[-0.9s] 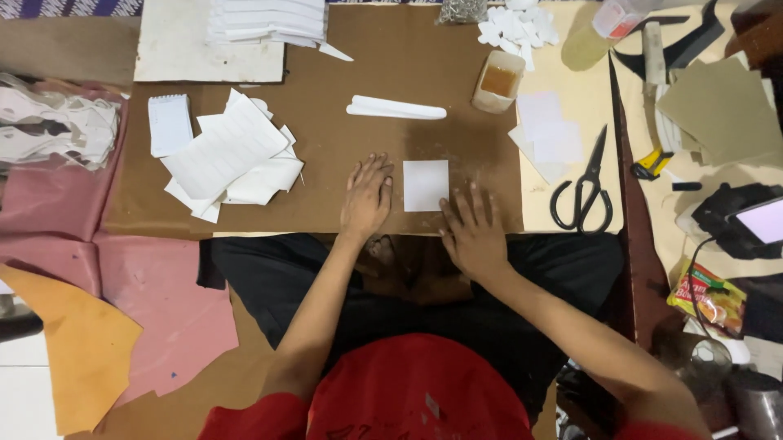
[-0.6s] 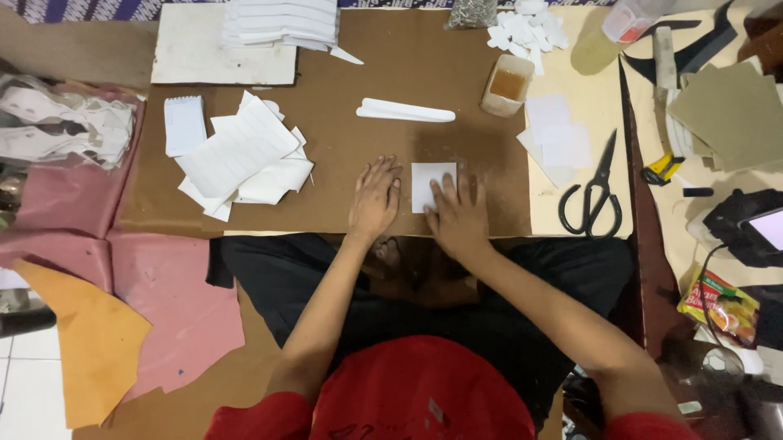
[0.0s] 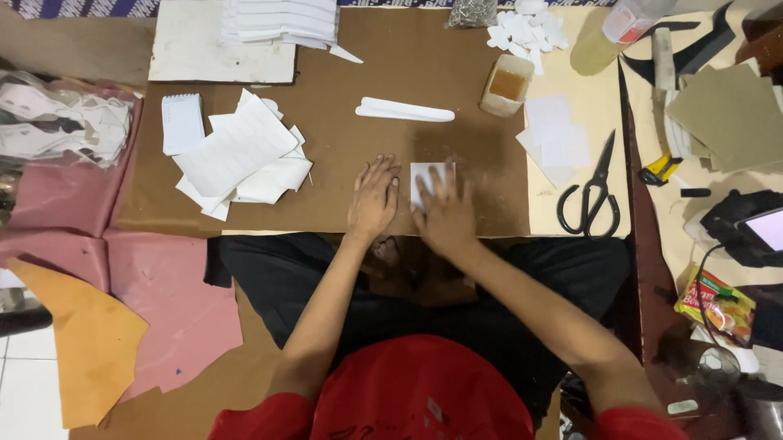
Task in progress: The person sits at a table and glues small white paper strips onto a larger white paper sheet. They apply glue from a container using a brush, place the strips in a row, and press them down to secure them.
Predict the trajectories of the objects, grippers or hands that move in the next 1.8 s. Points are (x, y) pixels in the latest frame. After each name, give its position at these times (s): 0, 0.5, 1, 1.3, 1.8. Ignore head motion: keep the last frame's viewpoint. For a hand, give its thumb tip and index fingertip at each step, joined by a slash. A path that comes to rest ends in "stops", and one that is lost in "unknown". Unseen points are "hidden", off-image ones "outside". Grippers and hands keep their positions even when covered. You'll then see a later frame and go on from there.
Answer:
left hand: (396, 179)/(400, 169) (398, 181)/(401, 168) (407, 123)/(412, 109) (414, 118)/(413, 115) (417, 111)/(419, 102)
right hand: (414, 209)/(419, 181) (447, 222)/(452, 198) (503, 184)/(515, 177) (508, 188)/(519, 175) (514, 176)/(544, 149)

